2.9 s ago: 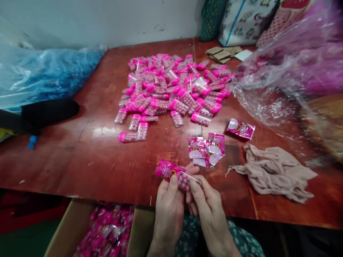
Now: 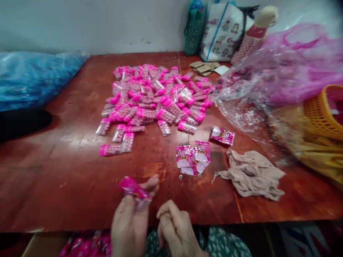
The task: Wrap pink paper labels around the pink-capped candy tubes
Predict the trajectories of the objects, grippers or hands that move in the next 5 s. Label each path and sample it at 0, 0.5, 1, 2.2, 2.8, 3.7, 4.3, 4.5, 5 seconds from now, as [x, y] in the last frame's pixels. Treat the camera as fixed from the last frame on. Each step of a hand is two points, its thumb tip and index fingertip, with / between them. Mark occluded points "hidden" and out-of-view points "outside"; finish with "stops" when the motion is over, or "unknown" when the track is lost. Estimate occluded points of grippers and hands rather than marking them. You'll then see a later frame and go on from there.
pink printed label sleeve: [184, 156] [184, 156] [184, 156] [188, 154] [185, 155] [174, 155] [177, 164] [178, 164] [176, 162]
pink printed label sleeve: [189, 167] [189, 167] [189, 167] [189, 167] [190, 166] [188, 159] [187, 155] stops

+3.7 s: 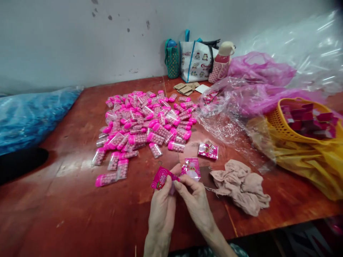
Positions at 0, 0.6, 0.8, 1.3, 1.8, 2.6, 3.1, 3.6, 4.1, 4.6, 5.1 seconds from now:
pink-capped candy tube: [176, 147] [176, 147] [176, 147] [176, 147] [176, 147] [176, 147] [176, 147] [175, 148] [175, 172] [164, 191] [165, 187]
pink printed label sleeve: [163, 180] [167, 188] [168, 188] [167, 185] [170, 190] [165, 181] [161, 185] [151, 186] [145, 182] [150, 184] [150, 174]
left hand: [171, 174]/[177, 167] [172, 180]/[170, 182] [172, 180]/[169, 181] [168, 182]/[159, 176] [161, 182]/[161, 188] [155, 180]/[154, 178] [149, 178]/[152, 179] [138, 176]/[140, 176] [131, 177]/[134, 174] [137, 176]/[140, 175] [149, 174]/[158, 171]
right hand: [179, 182]/[174, 185] [172, 187]/[173, 188] [176, 183]/[174, 193] [177, 185]/[174, 195] [175, 183]/[172, 193] [166, 181]/[165, 184] [167, 179]/[173, 196] [176, 146]/[177, 147] [173, 170]/[173, 175] [163, 190]/[162, 196] [163, 190]/[162, 189]

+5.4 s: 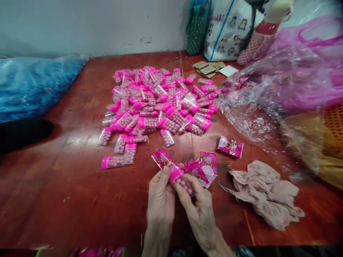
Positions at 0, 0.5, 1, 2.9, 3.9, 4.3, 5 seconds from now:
pink printed label sleeve: [165, 161] [166, 161] [170, 160] [168, 159] [168, 160] [171, 160] [174, 160]
right hand: [180, 188]/[178, 179] [180, 185]/[175, 184] [178, 184]/[175, 184] [180, 184]/[175, 196] [177, 185]/[173, 197] [179, 186]/[173, 194] [183, 180]/[177, 169]

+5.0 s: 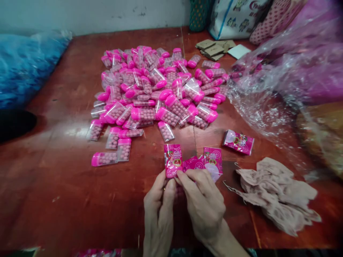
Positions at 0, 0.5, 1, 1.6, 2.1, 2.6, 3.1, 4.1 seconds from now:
pink-capped candy tube: [175, 184] [177, 179] [184, 183] [181, 184] [179, 182] [177, 196] [176, 192] [181, 190]
pink printed label sleeve: [173, 160] [175, 158] [189, 162] [182, 161] [168, 160] [169, 172] [165, 172] [174, 168]
left hand: [176, 180]/[175, 167] [178, 178]/[177, 165] [182, 183]/[184, 170] [178, 181]/[180, 177] [173, 182]/[171, 177] [166, 183]/[168, 189] [165, 176]/[163, 182] [175, 187]/[180, 192]
right hand: [185, 184]/[178, 172] [185, 175]/[178, 180] [179, 170]/[181, 171] [182, 173]/[177, 182] [178, 192]/[177, 177] [171, 205]/[168, 190] [173, 200]/[169, 191] [181, 189]/[177, 194]

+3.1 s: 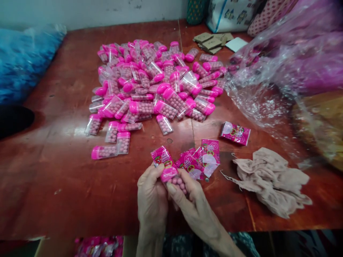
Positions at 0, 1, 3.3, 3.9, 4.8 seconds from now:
pink-capped candy tube: [175, 180] [179, 178] [184, 172] [186, 174] [195, 174]
pink printed label sleeve: [163, 162] [173, 158] [185, 149] [186, 152] [207, 153]
left hand: [164, 165]/[162, 171] [174, 175]/[178, 180] [176, 168]/[177, 162] [182, 169]/[182, 165] [198, 173]/[193, 168]
right hand: [172, 187]/[168, 180] [179, 177]/[175, 182] [188, 174]/[188, 163] [188, 170]/[181, 169] [188, 167]/[187, 172]

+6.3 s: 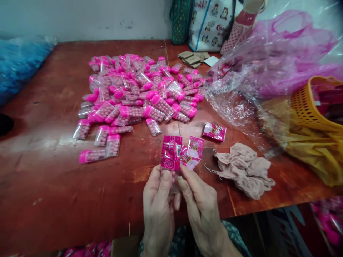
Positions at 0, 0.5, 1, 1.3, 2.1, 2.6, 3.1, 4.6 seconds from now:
pink-capped candy tube: [173, 178] [173, 178] [173, 179] [173, 171] [179, 180] [180, 183] [178, 176] [180, 171]
pink printed label sleeve: [171, 153] [173, 154] [171, 155] [177, 152] [182, 156] [181, 157] [178, 155] [178, 153]
left hand: [171, 172]/[173, 174] [173, 170]/[177, 175] [173, 170]/[176, 170] [177, 173]/[179, 172] [170, 173]/[177, 167] [168, 178]/[176, 177] [168, 169]/[172, 174] [171, 169]/[177, 168]
right hand: [180, 182]/[175, 163] [194, 177]/[180, 172] [184, 172]/[178, 181] [176, 161]/[172, 164] [181, 165]/[176, 170] [181, 166]/[178, 177] [177, 174]/[170, 179] [179, 170]/[180, 183]

